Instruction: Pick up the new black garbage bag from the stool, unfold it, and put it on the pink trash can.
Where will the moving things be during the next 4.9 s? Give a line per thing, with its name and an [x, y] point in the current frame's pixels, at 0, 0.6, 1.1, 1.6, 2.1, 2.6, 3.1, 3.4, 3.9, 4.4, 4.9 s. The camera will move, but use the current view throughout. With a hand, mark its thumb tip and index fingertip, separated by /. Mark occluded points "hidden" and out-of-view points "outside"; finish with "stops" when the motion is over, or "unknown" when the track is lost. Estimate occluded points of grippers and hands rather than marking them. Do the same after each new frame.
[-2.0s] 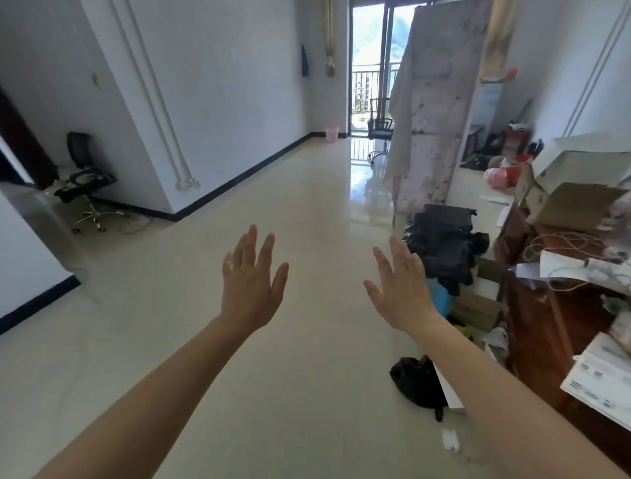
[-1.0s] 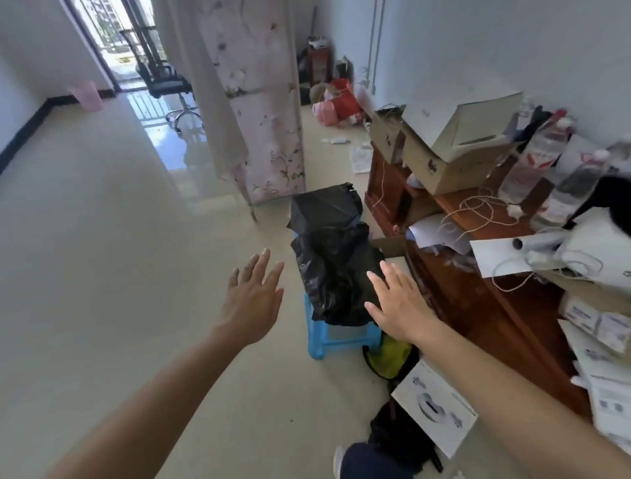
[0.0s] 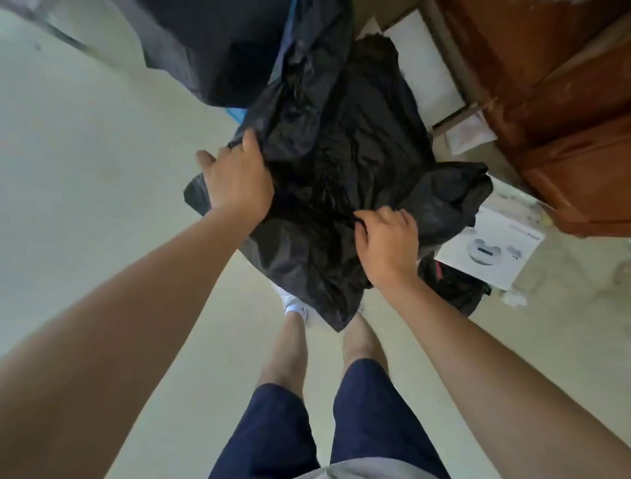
new empty black garbage bag: [330, 178] outside hidden hidden outside hidden hidden hidden hidden hidden outside
right hand: [362, 226]/[362, 214] outside unknown

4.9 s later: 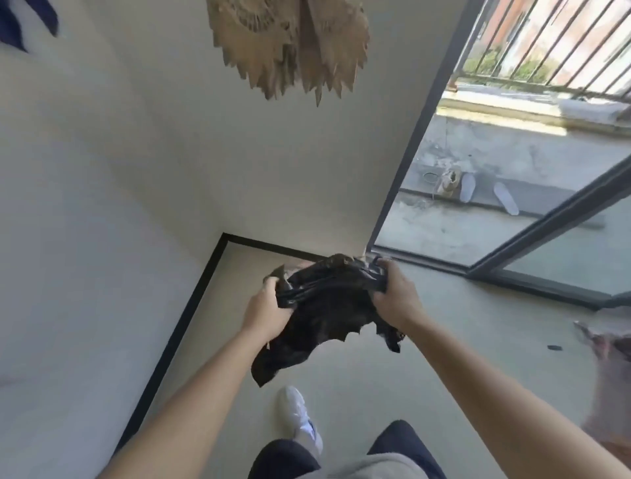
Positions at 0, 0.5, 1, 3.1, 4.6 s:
new empty black garbage bag: [325, 301] [310, 289] [303, 302] [319, 288] [316, 293]
left hand: [295, 302]/[284, 285] [293, 310]/[294, 304] [292, 316]/[285, 315] [274, 280]/[272, 284] [297, 328]/[298, 324]
right hand: [377, 291]/[377, 262] [315, 296]/[316, 282] [311, 310]/[311, 308] [337, 264]/[350, 257] [343, 315]/[340, 317]

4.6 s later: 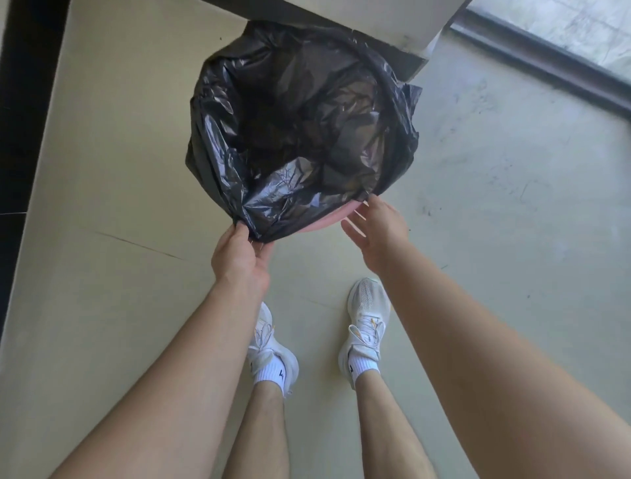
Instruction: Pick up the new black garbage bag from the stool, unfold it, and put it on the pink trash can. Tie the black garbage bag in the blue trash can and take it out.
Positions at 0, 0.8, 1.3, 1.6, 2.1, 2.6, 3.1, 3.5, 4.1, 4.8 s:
new empty black garbage bag: [301, 128] [285, 131] [291, 168] [287, 173] [270, 127] [270, 118] [274, 119] [211, 82] [211, 82] hidden
pink plastic trash can: [311, 143] [292, 131] [289, 173] [286, 174] [270, 131] [271, 123] [277, 122] [238, 111] [238, 111] hidden
left hand: [244, 220]/[249, 211] [209, 170]/[180, 118] [199, 184]/[198, 143] [212, 195]/[208, 175] [228, 191]/[212, 183] [242, 192]/[223, 159] [212, 175]/[176, 140] [56, 77]/outside unknown
right hand: [366, 197]/[355, 197] [390, 105]/[388, 119] [403, 150]/[410, 138] [329, 118]/[329, 75] [351, 150]/[355, 142] [296, 190]/[311, 196] [366, 135]/[376, 115] [347, 24]/outside unknown

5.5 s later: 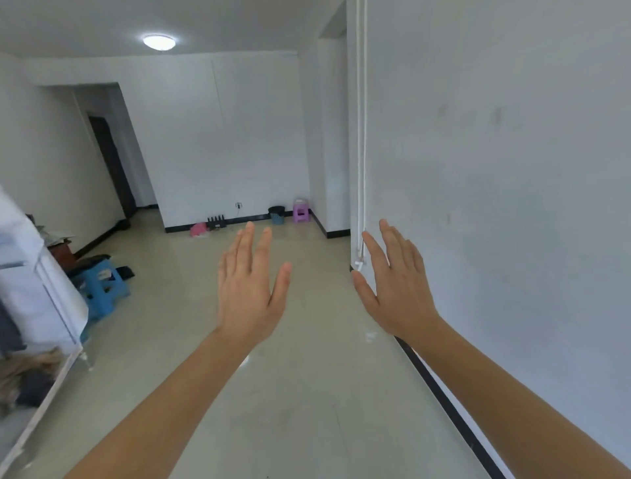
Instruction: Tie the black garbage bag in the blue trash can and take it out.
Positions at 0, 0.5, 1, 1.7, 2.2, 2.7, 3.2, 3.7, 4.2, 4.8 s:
left hand: [284, 265]/[266, 234] [314, 198]/[303, 180] [269, 174]/[261, 166] [259, 168]/[254, 163] [248, 165]/[245, 161] [257, 162]/[255, 159] [252, 164]/[249, 162] [261, 165]/[259, 163] [260, 168]/[259, 169] [268, 188]/[267, 190]
right hand: [358, 271]/[369, 235] [344, 195]/[350, 176] [299, 173]/[303, 159] [280, 166]/[282, 157] [264, 165]/[266, 158] [269, 164]/[271, 158] [264, 166]/[266, 161] [270, 167]/[272, 164] [272, 170]/[274, 168] [278, 189]/[281, 190]

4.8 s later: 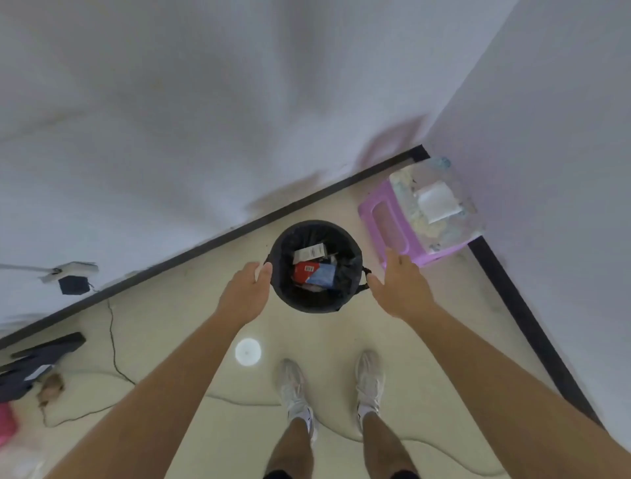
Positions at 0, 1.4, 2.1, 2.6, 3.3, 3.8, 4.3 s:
black garbage bag with trash and loop handles: [315, 267] [324, 265] [321, 268] [318, 272] [315, 267] [311, 282] [315, 280]
left hand: [269, 263]/[260, 262] [326, 278]/[320, 285] [297, 261]/[294, 266] [281, 264]/[281, 268] [303, 288]/[268, 280] [268, 264]/[280, 278] [310, 274]/[309, 276]
right hand: [372, 275]/[387, 255] [340, 284]/[338, 287] [358, 262]/[355, 254] [356, 259]/[360, 262] [333, 288]/[365, 259] [317, 272]/[324, 277] [326, 280]/[327, 280]

